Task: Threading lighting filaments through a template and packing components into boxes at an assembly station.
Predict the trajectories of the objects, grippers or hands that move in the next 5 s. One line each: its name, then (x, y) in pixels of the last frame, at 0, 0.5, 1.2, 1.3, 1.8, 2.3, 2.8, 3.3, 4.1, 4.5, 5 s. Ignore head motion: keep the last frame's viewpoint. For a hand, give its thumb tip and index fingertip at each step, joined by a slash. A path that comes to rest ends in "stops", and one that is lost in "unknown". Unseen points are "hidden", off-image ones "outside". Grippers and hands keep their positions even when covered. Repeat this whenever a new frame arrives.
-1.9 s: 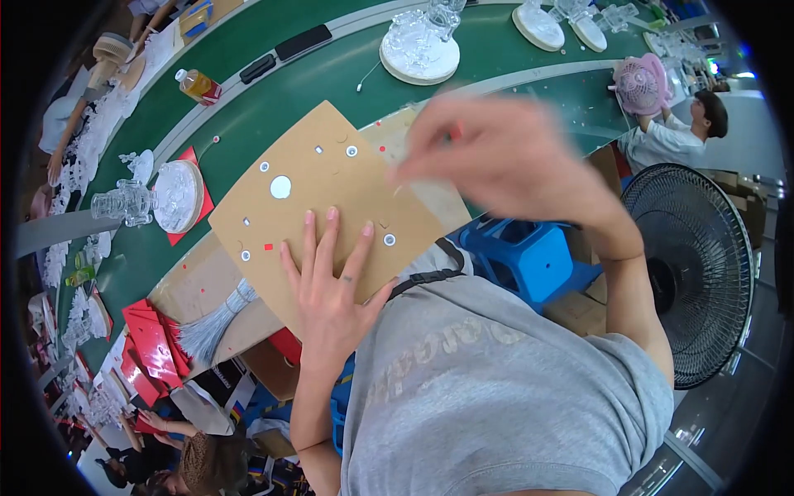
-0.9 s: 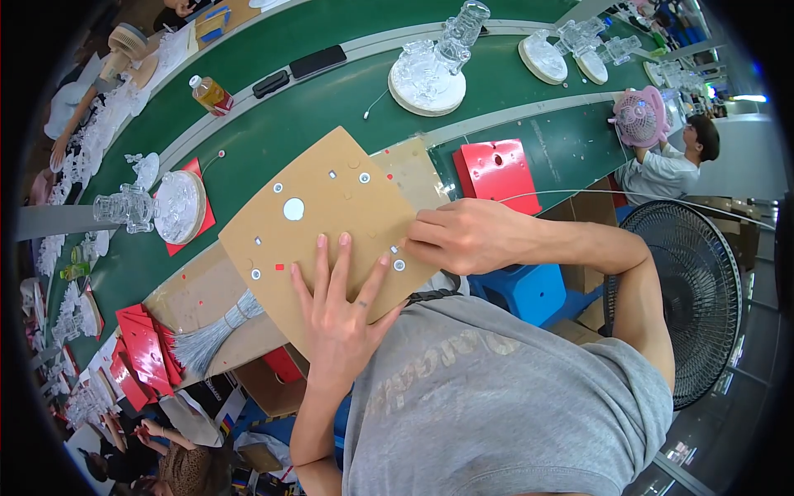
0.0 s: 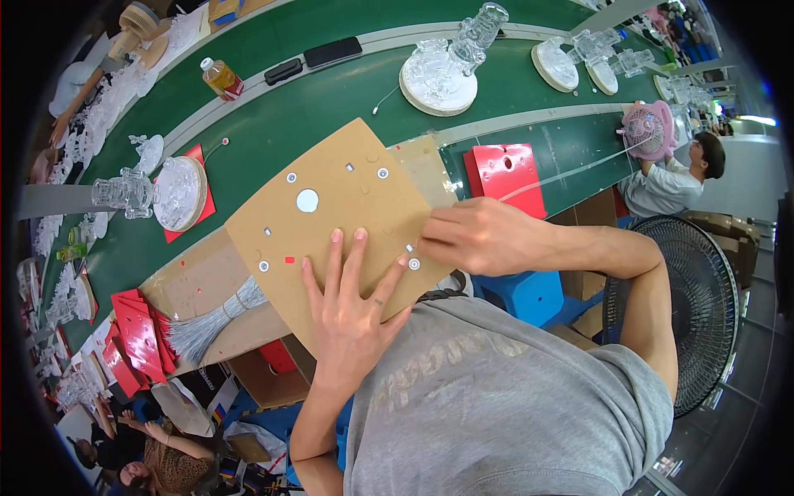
thin white filament wire: (558, 176) (536, 141) (544, 142) (545, 147) (550, 188) (530, 152) (515, 184) (475, 227) (487, 227) (471, 219) (465, 236)
left hand: (399, 310)/(404, 260) (397, 309)/(403, 259) (396, 312)/(400, 260) (397, 312)/(400, 260) (395, 305)/(392, 262) (391, 282)/(382, 250) (380, 267)/(376, 266) (336, 303)/(331, 313) (335, 322)/(264, 264) (333, 316)/(264, 260) (349, 301)/(272, 252)
right hand: (449, 255)/(432, 239) (448, 250)/(446, 239) (449, 253)/(439, 240) (447, 255)/(450, 244) (448, 254)/(433, 241) (440, 250)/(434, 243) (425, 298)/(403, 231) (403, 308)/(378, 272) (388, 318)/(357, 309) (384, 315)/(348, 304) (399, 290)/(362, 290)

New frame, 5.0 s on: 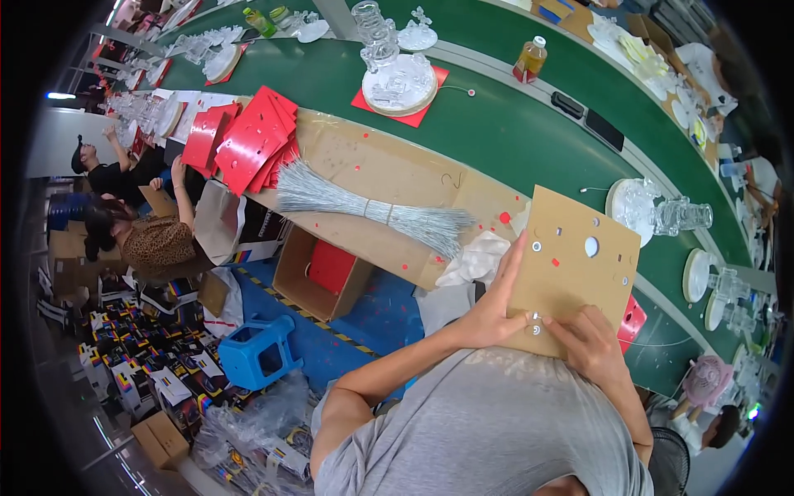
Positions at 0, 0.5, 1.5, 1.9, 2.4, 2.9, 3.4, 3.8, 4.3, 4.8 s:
brown perforated template board: (573, 275) (575, 273) (573, 277) (575, 279) (574, 284) (567, 281) (570, 291) (555, 304) stops
thin white filament wire: (635, 346) (638, 341) (638, 344) (640, 349) (637, 350) (607, 332) (606, 340) (610, 356) (617, 362) (613, 362)
left hand: (529, 315)/(523, 233) (528, 317)/(525, 229) (531, 318)/(525, 314) (529, 319)/(517, 320) (526, 313)/(519, 312) (515, 296)/(515, 297) (531, 282)/(528, 225) (525, 288)/(524, 228) (557, 311)/(592, 289) (561, 310)/(593, 282)
right hand: (563, 338)/(551, 319) (565, 337)/(556, 315) (556, 330)/(548, 319) (546, 340)/(547, 323) (546, 341)/(546, 326) (588, 353)/(605, 343) (541, 360)/(560, 334) (674, 338)/(681, 321) (651, 279)/(650, 265) (614, 305)/(606, 290)

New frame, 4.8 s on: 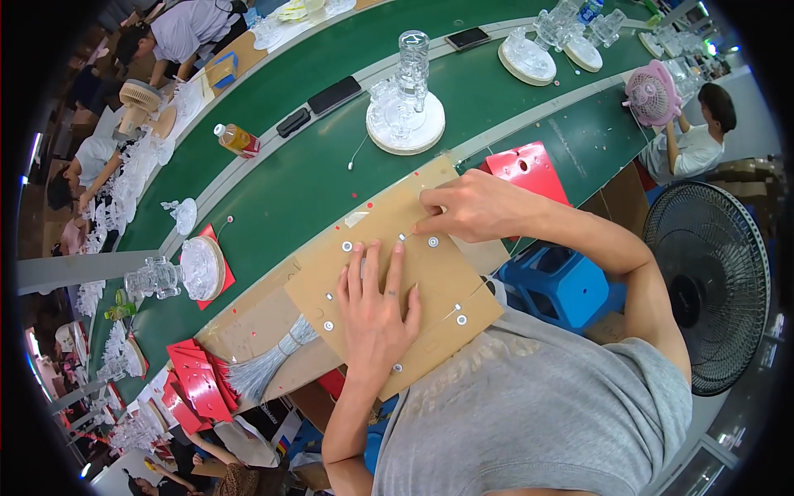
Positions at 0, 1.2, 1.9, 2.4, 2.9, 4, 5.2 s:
brown perforated template board: (395, 295) (394, 293) (393, 289) (409, 283) (415, 267) (404, 281) (400, 293)
thin white filament wire: (509, 258) (505, 264) (503, 251) (503, 251) (484, 254) (466, 282) (479, 279)
left hand: (409, 290)/(396, 246) (411, 292)/(399, 247) (411, 285)/(386, 237) (414, 235)/(397, 217) (424, 215)/(417, 208) (357, 265)/(300, 241) (347, 292)/(299, 246)
right hand: (445, 225)/(420, 229) (445, 235)/(427, 226) (443, 232)/(424, 224) (446, 212)/(430, 214) (450, 214)/(436, 208) (382, 234)/(366, 235) (398, 269)/(367, 270)

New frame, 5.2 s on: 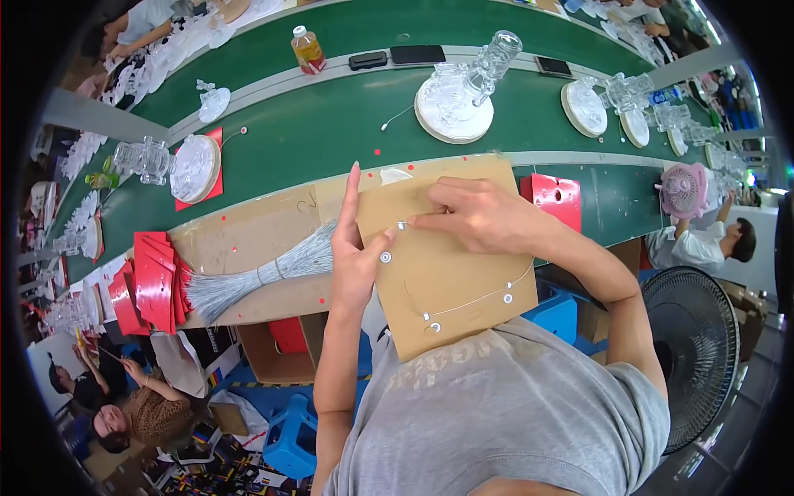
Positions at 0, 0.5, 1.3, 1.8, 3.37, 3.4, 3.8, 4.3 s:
brown perforated template board: (447, 254) (447, 253) (450, 253) (451, 250) (443, 236) (444, 235) (439, 243) (421, 242)
thin white filament wire: (528, 268) (530, 268) (531, 269) (531, 266) (494, 226) (495, 225) (498, 272) (469, 287)
left hand: (393, 232)/(358, 167) (392, 230)/(359, 164) (390, 237)/(351, 169) (391, 237)/(349, 166) (381, 203)/(394, 211) (381, 201)/(394, 209) (421, 241)/(422, 230) (407, 245)/(376, 202)
right hand: (453, 231)/(424, 218) (447, 231)/(415, 222) (439, 234)/(418, 221) (440, 230)/(428, 217) (517, 268)/(516, 232) (517, 269)/(517, 232) (456, 224)/(423, 177) (457, 190)/(453, 160)

